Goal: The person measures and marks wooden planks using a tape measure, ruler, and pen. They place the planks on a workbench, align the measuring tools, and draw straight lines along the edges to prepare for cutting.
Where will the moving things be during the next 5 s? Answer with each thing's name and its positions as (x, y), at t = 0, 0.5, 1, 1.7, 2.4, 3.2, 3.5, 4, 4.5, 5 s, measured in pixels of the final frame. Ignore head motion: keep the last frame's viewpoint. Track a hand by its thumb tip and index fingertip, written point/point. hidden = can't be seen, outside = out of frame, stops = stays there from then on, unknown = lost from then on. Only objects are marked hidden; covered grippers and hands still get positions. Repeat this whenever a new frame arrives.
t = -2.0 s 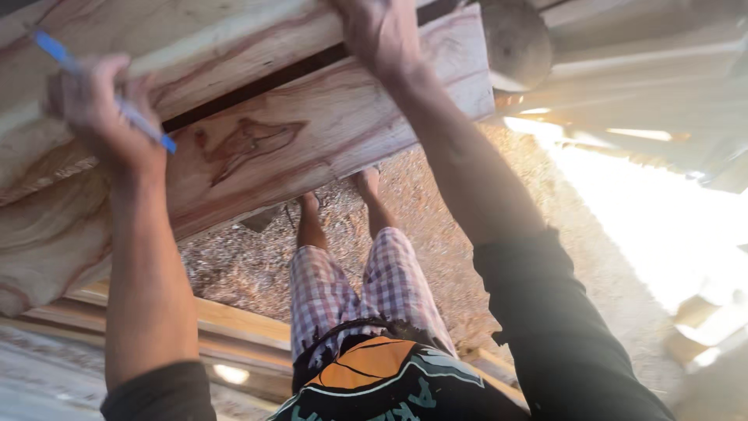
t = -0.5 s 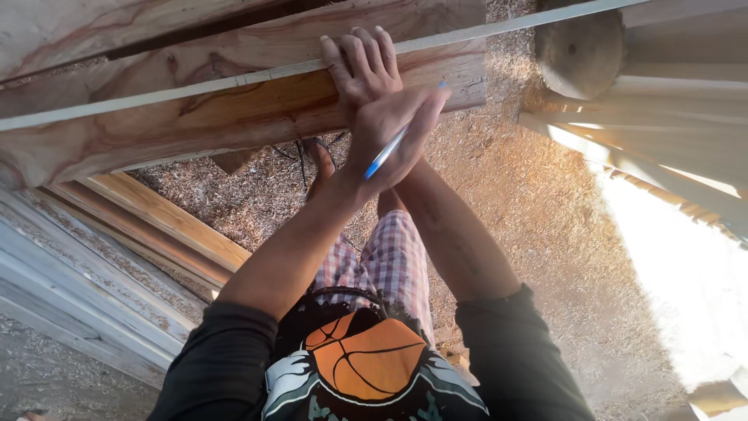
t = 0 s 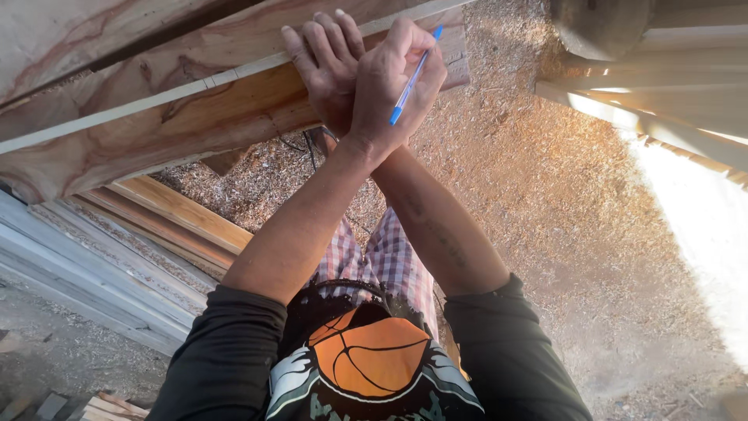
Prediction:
blue ballpoint pen: (416, 76) (417, 68) (416, 66) (307, 165) (134, 189) (107, 161) (106, 160) (154, 214) (187, 221) (216, 201)
long thin wooden strip: (275, 61) (273, 61) (272, 62) (273, 62) outside outside outside (354, 12) (181, 51) (209, 50)
left hand: (439, 49)/(424, 46) (439, 45)/(427, 43) (437, 46)/(427, 42) (318, 135)/(311, 134) (123, 169)/(122, 174) (100, 136)/(88, 150) (102, 137)/(89, 152) (144, 195)/(148, 195) (170, 205)/(175, 196) (182, 192)/(190, 167)
right hand: (304, 62)/(291, 25) (302, 63)/(287, 25) (302, 63)/(286, 25) (379, 42)/(346, 12) outside outside outside outside (361, 2)/outside (344, 20)/(352, 11)

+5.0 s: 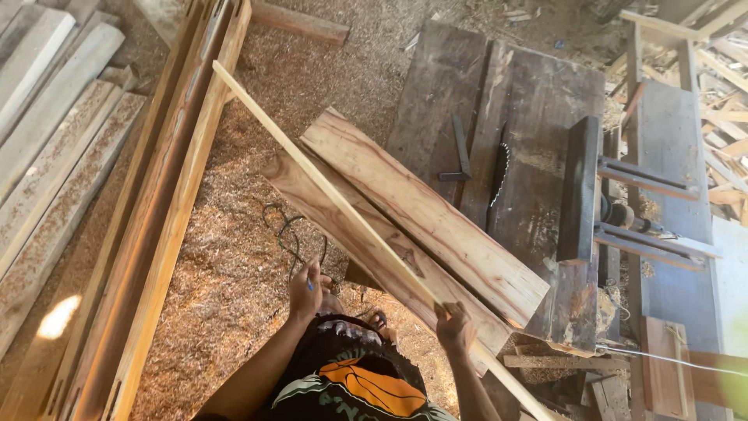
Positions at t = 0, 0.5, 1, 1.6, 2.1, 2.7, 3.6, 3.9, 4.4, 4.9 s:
blue ballpoint pen: (310, 281) (322, 238) (321, 232) (427, 315) (398, 292) (435, 323) (311, 317) (310, 273) hidden hidden
long thin wooden strip: (383, 246) (345, 225) (333, 210) outside outside hidden hidden hidden hidden hidden
left hand: (316, 263)/(319, 256) (333, 222)/(340, 228) (343, 220)/(344, 232) (448, 332)/(465, 319) (415, 308)/(420, 296) (453, 325)/(451, 312) (321, 301)/(319, 296) (322, 255)/(322, 258) (240, 360)/(247, 377) outside
right hand: (439, 306)/(442, 307) (407, 340)/(415, 343) (393, 376)/(407, 373) outside outside outside (521, 420)/(511, 410) (457, 332)/(458, 332) (450, 172)/(463, 185) (444, 170)/(445, 178)

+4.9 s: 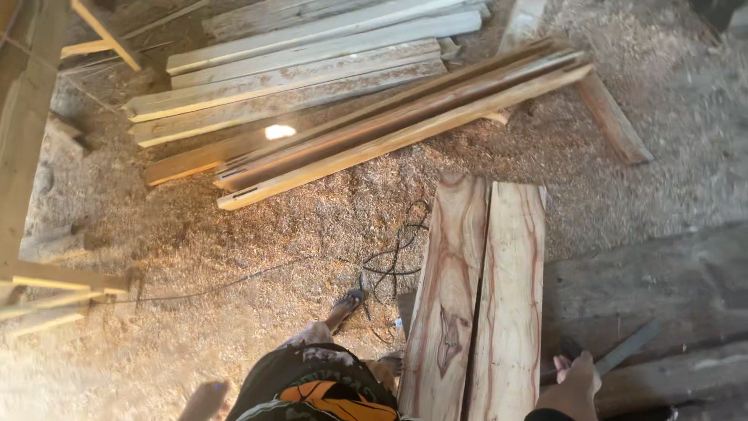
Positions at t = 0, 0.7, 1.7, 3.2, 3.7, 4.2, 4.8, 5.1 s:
blue ballpoint pen: hidden hidden (386, 253) (388, 237) hidden hidden (414, 248) (412, 252)
metal try square with dark handle: (614, 357) (590, 377) (454, 253) (445, 285) (446, 274) (443, 277) (435, 284) (434, 284)
reddish plank with a dark knot: (450, 310) (450, 310) (450, 310) (431, 355) (425, 370) stops
pale plank with red streaks: (512, 304) (512, 304) (512, 304) (512, 304) (503, 328) (495, 350) stops
left hand: (238, 362)/(239, 374) (329, 240)/(326, 235) (406, 261)/(405, 266) (411, 241)/(410, 243) unknown
right hand: (587, 348)/(579, 356) (552, 392)/(547, 387) (394, 285)/(410, 269) (377, 312)/(394, 288) (377, 294)/(399, 270) (363, 300)/(392, 274) (360, 306)/(384, 286) (358, 304)/(384, 285)

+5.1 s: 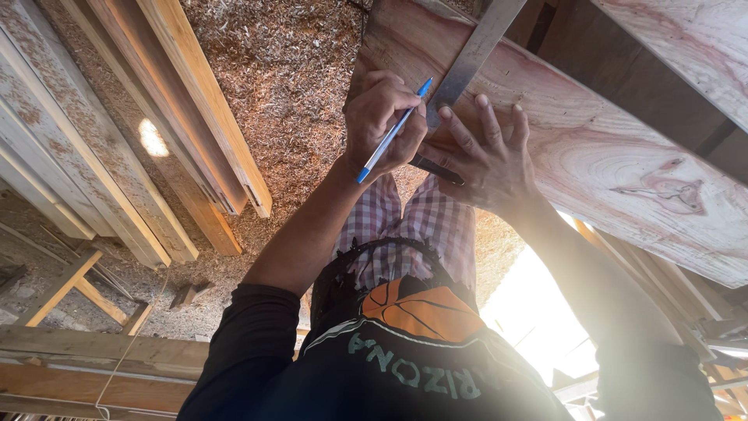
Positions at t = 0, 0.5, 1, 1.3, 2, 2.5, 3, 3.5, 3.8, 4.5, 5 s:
blue ballpoint pen: (394, 130) (403, 121) (421, 95) (433, 85) (309, 157) (340, 71) (343, 64) (321, 60) (425, 14) outside outside
metal try square with dark handle: (462, 72) (466, 64) (471, 51) (474, 43) (454, 61) (452, 75) outside outside outside outside outside
left hand: (418, 106)/(414, 101) (429, 98)/(424, 94) (449, 73)/(443, 64) (462, 62)/(457, 52) (330, 124)/(334, 109) (354, 26)/(362, 18) (361, 26)/(372, 32) (335, 27)/(350, 22) outside outside outside
right hand: (433, 192)/(420, 148) (431, 190)/(415, 148) (430, 192)/(414, 151) (428, 194)/(413, 151) (429, 167)/(423, 148) (453, 187)/(467, 165) (544, 91)/(560, 68) (559, 6)/outside (556, 10)/outside (550, 31)/outside (550, 31)/outside

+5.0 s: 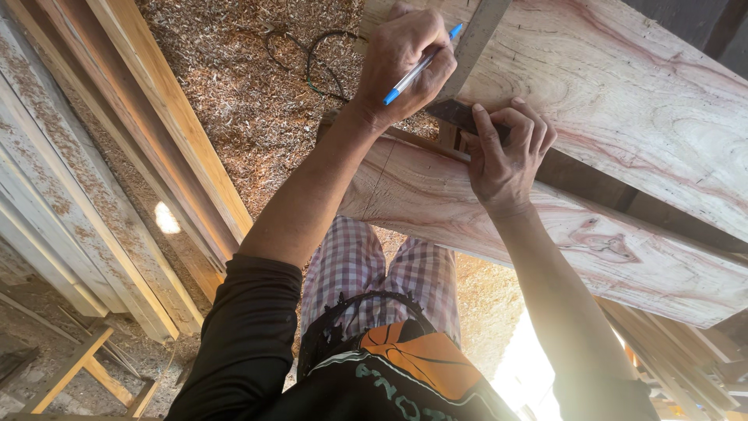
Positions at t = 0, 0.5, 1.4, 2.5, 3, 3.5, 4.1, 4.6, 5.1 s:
blue ballpoint pen: (422, 63) (424, 61) hidden (528, 260) (640, 312) (664, 250) (634, 288) (694, 334) (672, 314)
metal try square with dark handle: (476, 39) (473, 33) (467, 38) (525, 180) (644, 247) (651, 225) (614, 241) (608, 259) (611, 261)
right hand: (474, 133)/(477, 106) (461, 128)/(471, 101) (457, 124)/(467, 97) (517, 258)/(513, 211) (649, 309)/(640, 275) (656, 251)/(642, 244) (656, 272)/(629, 258) (710, 338)/(694, 311) (670, 317)/(687, 297)

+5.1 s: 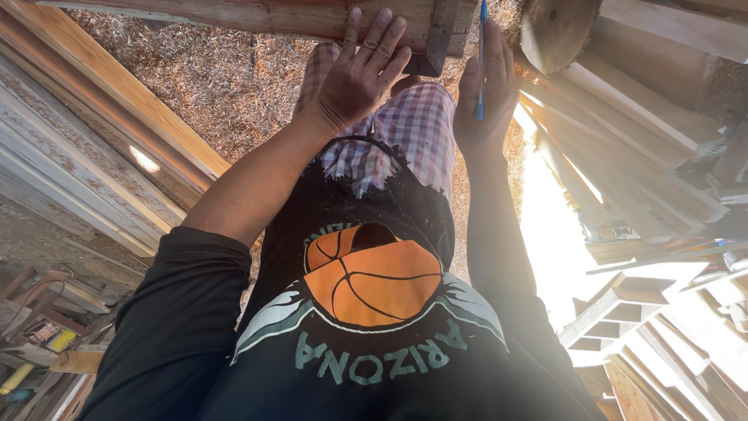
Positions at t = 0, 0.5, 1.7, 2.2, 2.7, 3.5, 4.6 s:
blue ballpoint pen: (482, 58) (486, 53) hidden (478, 118) (529, 140) outside outside
metal try square with dark handle: (441, 29) (441, 29) (445, 20) (449, 9) outside outside outside
left hand: (406, 80)/(401, 51) (405, 82)/(402, 54) (405, 79)/(405, 53) (407, 78)/(406, 51) outside outside outside

